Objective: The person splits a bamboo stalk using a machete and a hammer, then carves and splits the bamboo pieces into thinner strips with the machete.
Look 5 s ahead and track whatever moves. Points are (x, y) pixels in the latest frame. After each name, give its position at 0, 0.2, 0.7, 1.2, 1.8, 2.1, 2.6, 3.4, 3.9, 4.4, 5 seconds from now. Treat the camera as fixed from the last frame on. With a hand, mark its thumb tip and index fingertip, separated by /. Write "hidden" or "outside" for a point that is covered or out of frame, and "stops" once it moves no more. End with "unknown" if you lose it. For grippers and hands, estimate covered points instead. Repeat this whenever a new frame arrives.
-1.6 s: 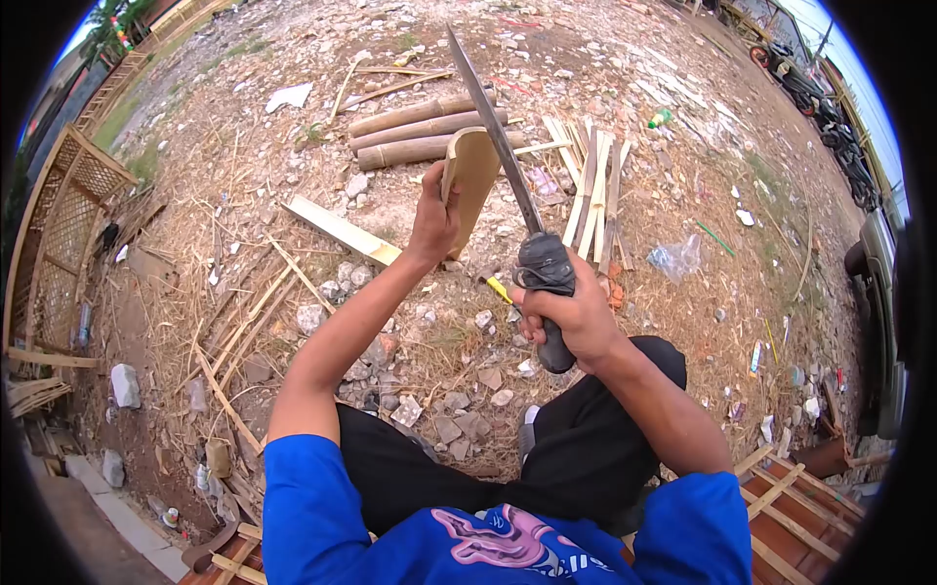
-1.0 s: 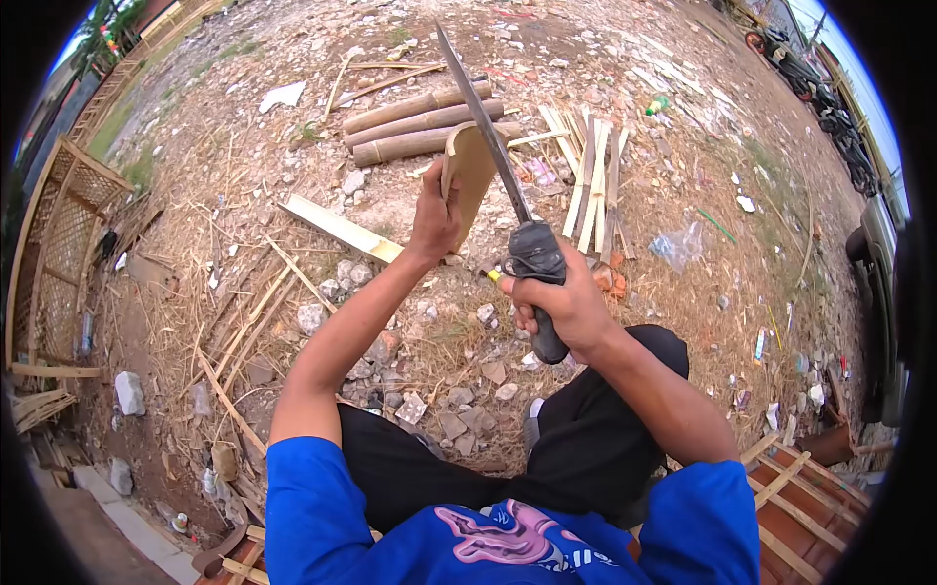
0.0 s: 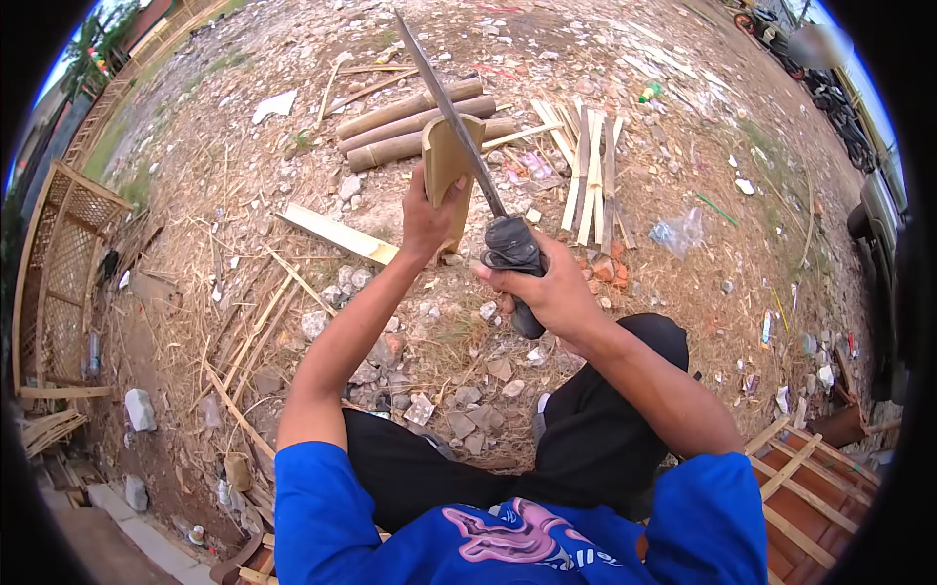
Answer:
machete with black taped handle: (479, 168) (475, 169) (469, 168) (500, 189) (490, 185) (509, 170) (533, 164) (489, 183) (487, 177) (515, 183) (549, 177)
split bamboo half: (451, 178) (450, 178) (442, 189) (449, 194) (458, 184) (436, 144) (495, 162) (460, 186) (466, 185) (473, 191) (490, 187)
left hand: (462, 183)/(440, 160) (467, 193)/(446, 166) (417, 199)/(454, 140) (451, 216)/(465, 168) (461, 209)/(470, 180) (451, 173)/(472, 143) (494, 210)/(478, 178) (484, 233)/(465, 202) (474, 224)/(468, 204) (468, 230)/(473, 206) (483, 233)/(482, 202)
right hand: (480, 281)/(490, 255) (478, 274)/(496, 246) (486, 280)/(496, 257) (515, 288)/(521, 269) (505, 285)/(517, 262) (502, 261)/(515, 232) (522, 252)/(533, 235) (501, 269)/(508, 248) (502, 280)/(516, 259) (541, 276)/(545, 251) (580, 261)/(583, 245)

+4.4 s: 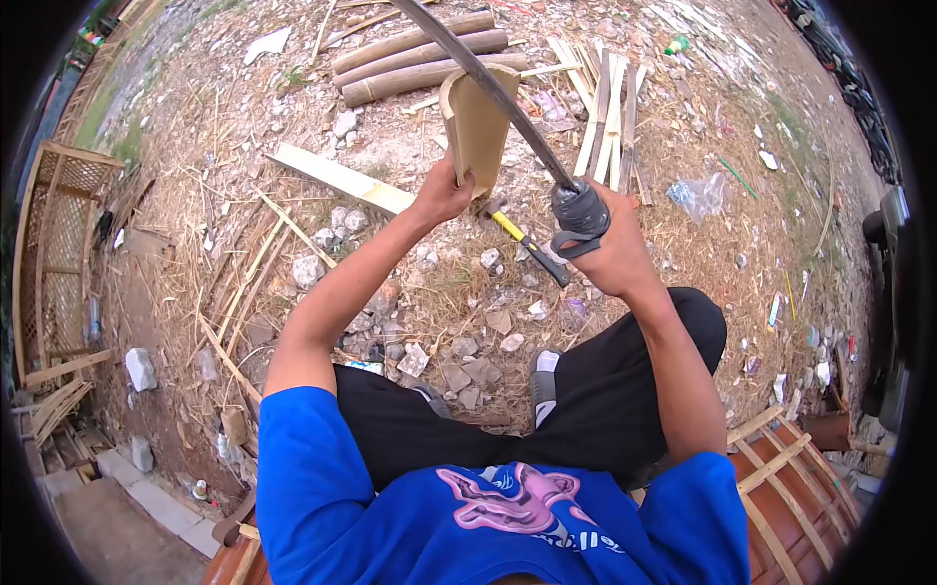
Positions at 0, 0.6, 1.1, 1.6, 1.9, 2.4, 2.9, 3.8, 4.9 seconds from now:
machete with black taped handle: (527, 129) (569, 125) (505, 119) (509, 116) (524, 120) (584, 77) (522, 92) (541, 17) (545, 60)
split bamboo half: (477, 132) (498, 128) (482, 136) (486, 141) (492, 146) (507, 57) (486, 109) (486, 38) (492, 67)
left hand: (471, 175)/(477, 148) (487, 178)/(487, 144) (496, 171)/(482, 142) (502, 186)/(489, 144) (501, 193)/(508, 152) (518, 119)/(519, 70) (462, 200)/(437, 132) (513, 82)/(502, 60) (520, 128)/(502, 94)
right hand: (552, 242)/(559, 213) (599, 228)/(604, 208) (532, 264)/(545, 246) (532, 267)/(551, 251) (547, 271)/(563, 248) (567, 223)/(586, 203) (526, 212)/(545, 196) (549, 215)/(579, 181) (542, 232)/(567, 209)

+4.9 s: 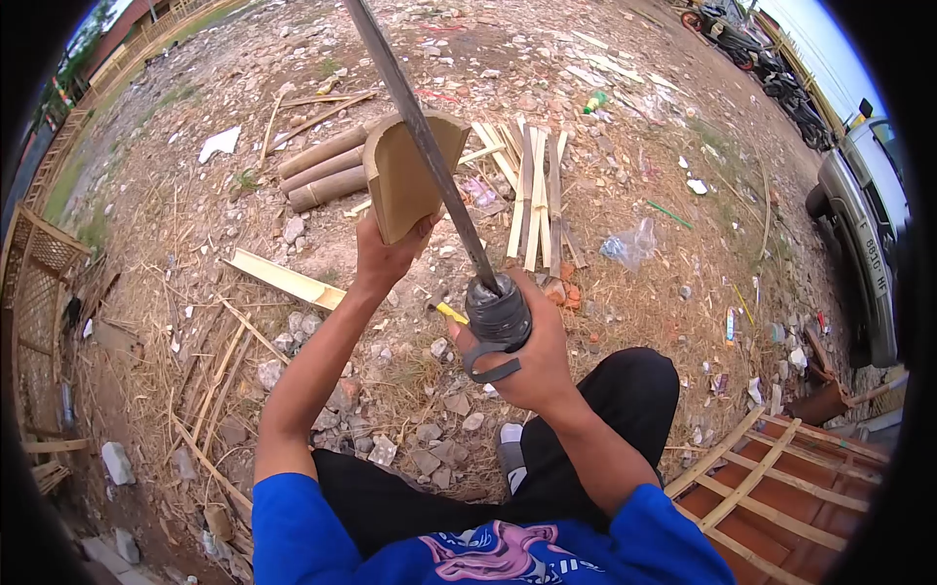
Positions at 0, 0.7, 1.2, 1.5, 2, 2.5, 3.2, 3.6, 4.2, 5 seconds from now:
machete with black taped handle: (442, 178) (423, 225) (434, 202) (424, 208) (456, 219) (465, 216) (467, 196) (468, 186) (465, 195) (457, 198)
split bamboo half: (410, 178) (411, 230) (424, 217) (417, 221) (438, 227) (436, 217) (408, 232) (409, 230) (415, 232) (420, 228)
split bamboo half: (288, 281) (288, 281) (288, 281) (288, 281) (288, 281) (288, 281) (289, 284) (285, 283) (268, 266) (257, 195)
left hand: (440, 232)/(422, 202) (434, 258)/(421, 233) (439, 240)/(423, 207) (436, 242)/(415, 215) (449, 245)/(432, 221) (453, 266)/(424, 211) (362, 302)/(329, 319) (342, 306)/(325, 308) (291, 278)/(292, 265) (293, 244)/(280, 233)
right hand: (457, 327)/(476, 304) (454, 345)/(464, 318) (460, 332)/(473, 317) (444, 337)/(461, 317) (454, 358)/(470, 339) (459, 334)/(471, 323) (456, 321)/(475, 312) (460, 319)/(473, 302) (462, 325)/(478, 315) (458, 323)/(474, 309)

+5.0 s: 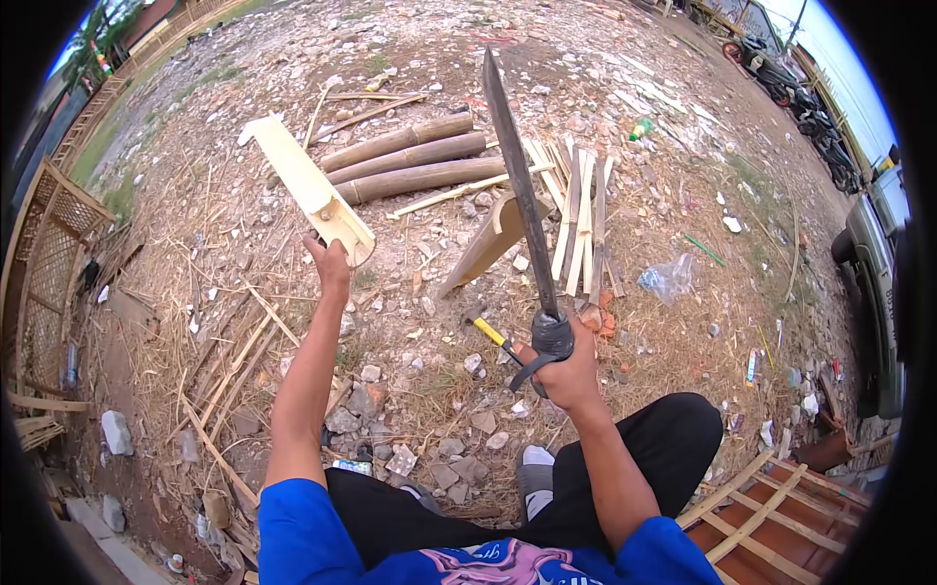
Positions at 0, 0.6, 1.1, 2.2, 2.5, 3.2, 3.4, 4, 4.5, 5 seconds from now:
machete with black taped handle: (530, 219) (523, 214) (531, 209) (532, 209) (610, 215) (518, 210) (602, 195) (560, 188) (519, 188) (503, 138)
split bamboo half: (488, 246) (488, 236) (486, 236) (494, 222) (492, 217) (484, 244) (505, 237) (490, 220) (481, 213) (471, 213)
split bamboo half: (307, 186) (368, 195) (360, 208) (376, 224) stops
left hand: (338, 241)/(324, 229) (354, 244)/(371, 224) (350, 275)/(364, 265) (506, 238)/(495, 203) (523, 182)/(481, 107) (398, 354)/(400, 320) (383, 356)/(384, 325) (384, 350)/(384, 327) (384, 377)/(383, 351) (336, 315)/(324, 285)
right hand: (518, 348)/(533, 335) (511, 344)/(531, 331) (515, 341)/(533, 326) (506, 334)/(526, 318) (519, 340)/(541, 304) (500, 293)/(508, 280) (544, 259)/(567, 260) (537, 264)/(546, 268) (504, 262)/(510, 260) (509, 205)/(512, 212)

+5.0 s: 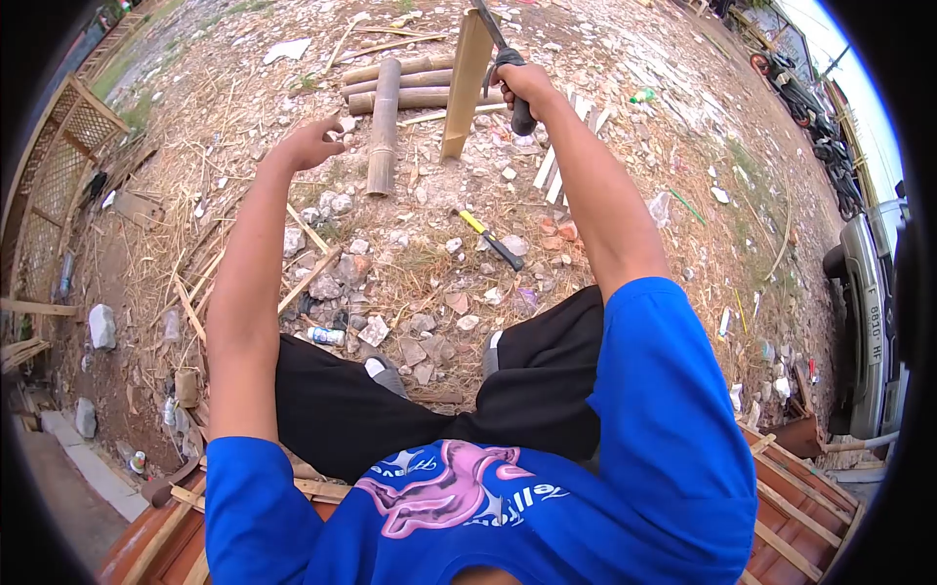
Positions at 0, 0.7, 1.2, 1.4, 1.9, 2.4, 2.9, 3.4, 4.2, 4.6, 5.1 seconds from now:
machete with black taped handle: (495, 32) (504, 68) (524, 83) (511, 96) (536, 94) (536, 124) (547, 131) (591, 92) (580, 129) (655, 109) (578, 131)
split bamboo half: (466, 80) (470, 88) (491, 87) (489, 94) (507, 86) (503, 127) (503, 127) (539, 95) (550, 130) (567, 98) (548, 122)
left hand: (346, 149)/(340, 132) (318, 171)/(309, 163) (473, 119)/(469, 72) (507, 107)/(497, 77) (498, 98)/(502, 82) (494, 132)/(504, 112) (501, 131)/(507, 112) (534, 88)/(536, 73) (534, 172)/(532, 144) (560, 115)/(557, 95) (490, 167)/(482, 144)
right hand: (495, 78)/(497, 84) (515, 131)/(514, 129) (528, 155)/(534, 147) (526, 170)/(533, 160) (526, 157)/(534, 152) (542, 208)/(550, 200) (540, 212)/(548, 204) (562, 153)/(572, 149) (563, 193)/(572, 187) (611, 154)/(625, 156) (566, 195)/(574, 188)

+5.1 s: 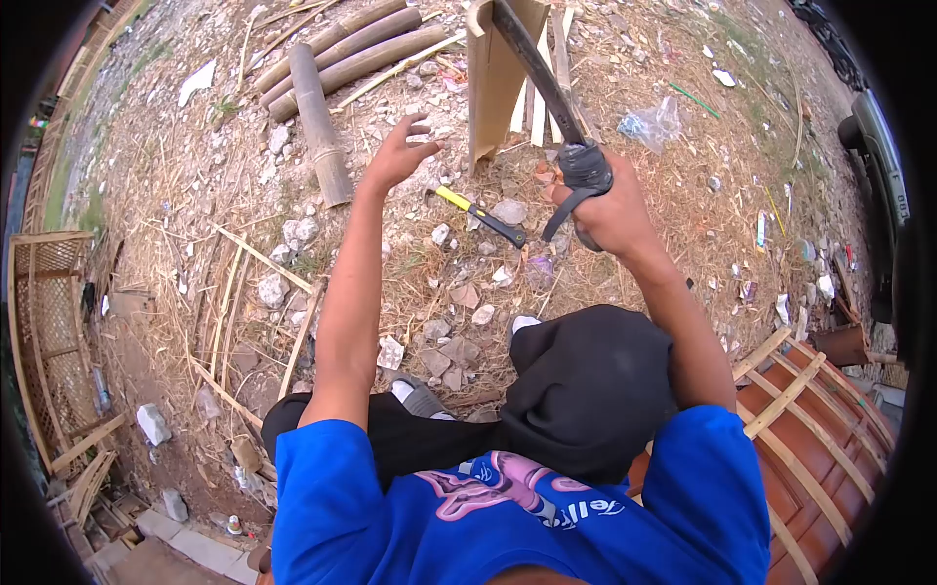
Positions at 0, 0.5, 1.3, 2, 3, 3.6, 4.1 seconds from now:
machete with black taped handle: (545, 80) outside (476, 6) (396, 30) (335, 96) (364, 73) (385, 77)
split bamboo half: (495, 80) (471, 46) (435, 52) (359, 56) (308, 99) (355, 75) hidden
left hand: (444, 146)/(425, 116) (403, 134)/(400, 114) (322, 121)/(319, 109) (439, 364)/(433, 308) (339, 10)/(336, 2) outside (390, 10)/outside
right hand: (554, 188)/(562, 168) (640, 104)/(658, 107) (489, 86)/(496, 81) (443, 103)/(448, 95) (395, 138)/(401, 119) (411, 120)/(417, 100) (419, 133)/(430, 119)

